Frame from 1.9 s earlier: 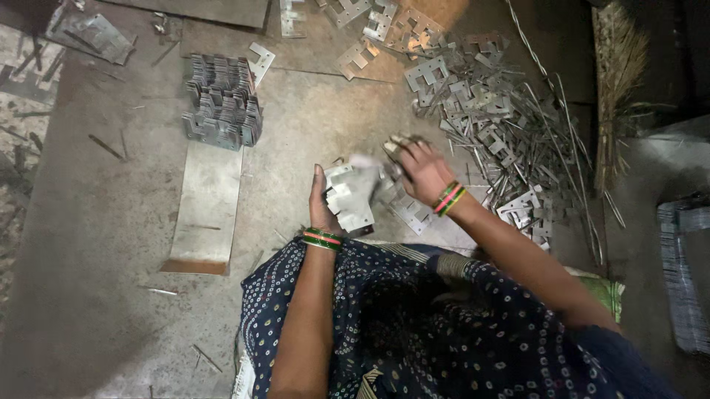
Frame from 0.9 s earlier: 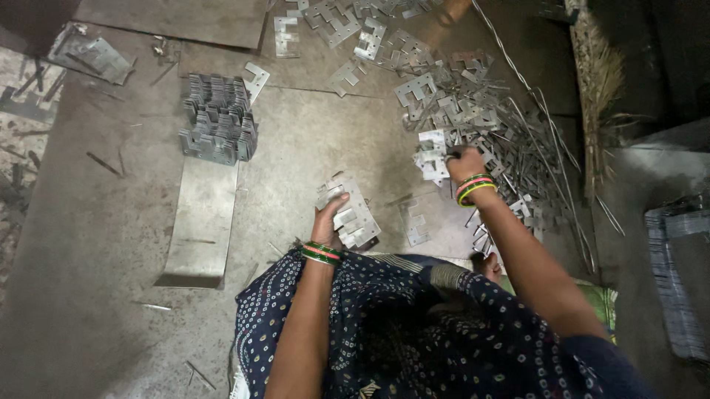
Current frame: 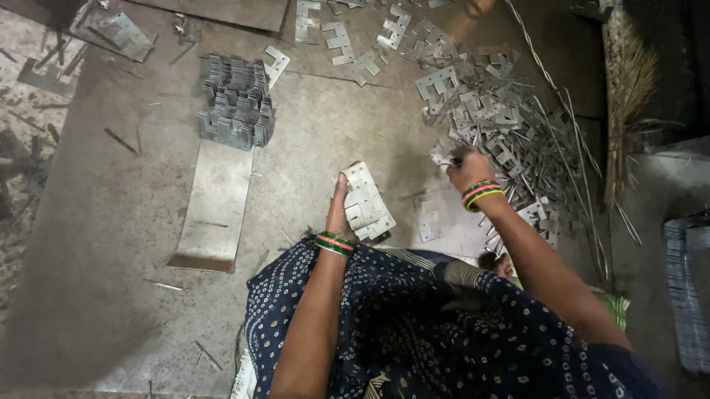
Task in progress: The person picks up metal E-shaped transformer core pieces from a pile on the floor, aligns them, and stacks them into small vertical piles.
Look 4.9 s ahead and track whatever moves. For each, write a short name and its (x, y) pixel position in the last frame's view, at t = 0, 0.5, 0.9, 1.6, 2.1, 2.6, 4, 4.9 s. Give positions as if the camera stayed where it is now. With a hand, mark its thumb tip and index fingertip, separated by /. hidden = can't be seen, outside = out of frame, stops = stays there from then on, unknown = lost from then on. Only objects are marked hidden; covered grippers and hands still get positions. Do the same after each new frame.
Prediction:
stack of E-shaped metal plates: (365, 203) (361, 205) (368, 207) (362, 203) (367, 208) (382, 205) (398, 206) (270, 166)
E-shaped metal plate: (427, 219) (427, 219) (427, 219) (390, 225) hidden hidden hidden hidden
E-shaped metal plate: (446, 155) (455, 151) (387, 182) hidden hidden hidden hidden hidden
left hand: (338, 175)/(362, 175) (323, 176)/(357, 170) (345, 173)/(369, 178) (341, 179)/(355, 177) (346, 179)/(360, 177) (393, 197)/(387, 180) (391, 195)/(383, 171) (267, 184)/(257, 164)
right hand: (446, 169)/(450, 152) (458, 172)/(466, 160) (444, 177)/(444, 155) (396, 223)/(393, 213) (488, 183)/(489, 174) (423, 194)/(419, 156) (401, 220)/(412, 181) (424, 226)/(434, 195)

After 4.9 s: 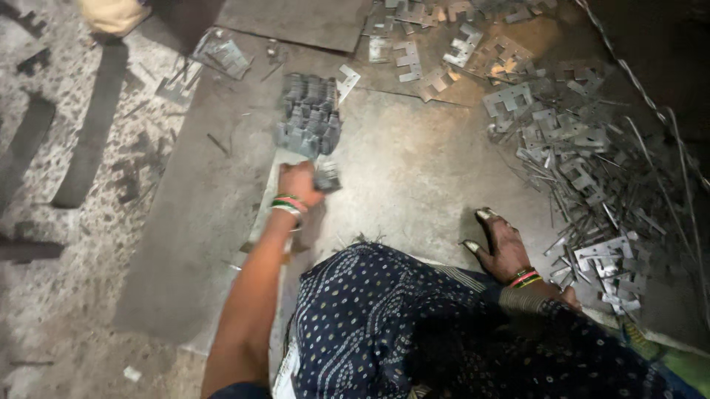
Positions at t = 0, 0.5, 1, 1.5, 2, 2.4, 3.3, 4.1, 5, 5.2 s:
stack of E-shaped metal plates: (324, 175) (329, 146) (402, 146) stops
long thin metal rods: (672, 199) (672, 199) (672, 199) outside outside stops
left hand: (320, 193)/(313, 174) (322, 172)/(313, 123) (455, 237)/(452, 185) (466, 251)/(466, 215) (461, 259)/(477, 220) (465, 259)/(479, 222) (537, 265)/(543, 245) (505, 184)/(514, 195) (506, 199)/(500, 187) (516, 197)/(509, 184)
right hand: (466, 243)/(478, 213) (519, 225)/(530, 206) (624, 179)/(656, 162) (689, 208)/outside (655, 174)/(670, 153) (628, 202)/(640, 175) (634, 226)/(635, 210) (589, 232)/(599, 212) (619, 211)/(622, 200) (618, 208)/(629, 200)

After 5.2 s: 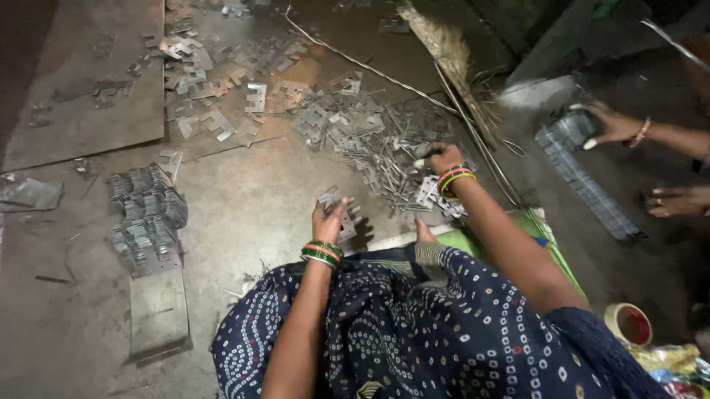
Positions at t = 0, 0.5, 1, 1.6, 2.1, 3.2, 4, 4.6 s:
stack of E-shaped metal plates: (337, 217) (351, 231) (334, 247) (334, 253) (337, 253) (343, 247) (313, 259) (314, 258)
left hand: (344, 199)/(336, 190) (363, 222)/(354, 209) (338, 231)/(338, 228) (336, 233)/(339, 233) (343, 243)/(337, 235) (327, 225)/(344, 227) (299, 240)/(297, 228) (303, 238)/(303, 230)
right hand: (425, 161)/(428, 151) (425, 176)/(428, 163) (450, 175)/(446, 169) (398, 200)/(398, 187) (446, 168)/(429, 155) (420, 203)/(410, 195) (353, 235)/(360, 208) (362, 230)/(361, 210)

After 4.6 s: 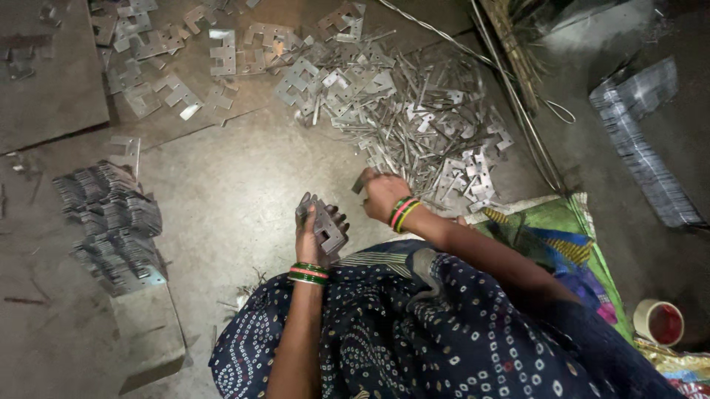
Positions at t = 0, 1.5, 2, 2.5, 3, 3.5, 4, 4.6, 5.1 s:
stack of E-shaped metal plates: (324, 227) (326, 227) (336, 225) (346, 223) (347, 230) (348, 226) (350, 227) (344, 225) (342, 226)
E-shaped metal plate: hidden hidden (388, 159) (308, 172) stops
E-shaped metal plate: hidden hidden hidden (381, 178) (359, 193) (356, 184) (357, 191) hidden hidden
left hand: (311, 207)/(311, 199) (291, 206)/(320, 194) (318, 203)/(330, 193) (328, 199)/(345, 193) (345, 216)/(345, 202) (346, 211)/(344, 200) (350, 213)/(348, 203) (333, 201)/(330, 193) (337, 204)/(342, 196)
right hand: (372, 197)/(371, 177) (402, 120)/(411, 109) (415, 164)/(411, 153) (412, 180)/(402, 174) (422, 134)/(415, 115) (445, 150)/(439, 134) (399, 173)/(400, 152) (399, 218)/(389, 218) (442, 114)/(439, 94)

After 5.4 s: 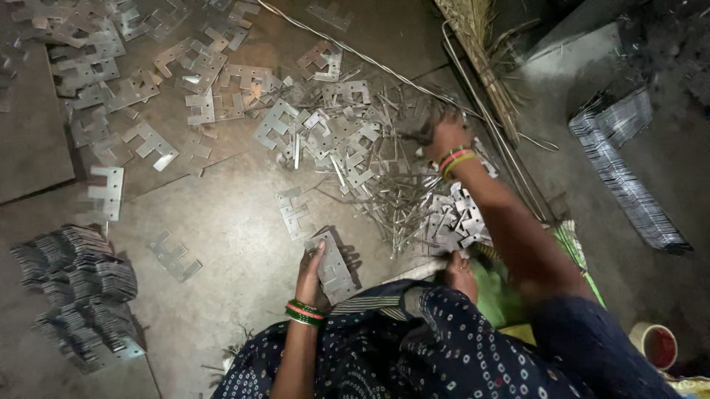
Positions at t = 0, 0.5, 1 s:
right hand: (427, 148)/(432, 119) (386, 213)/(383, 192) (472, 165)/(490, 151)

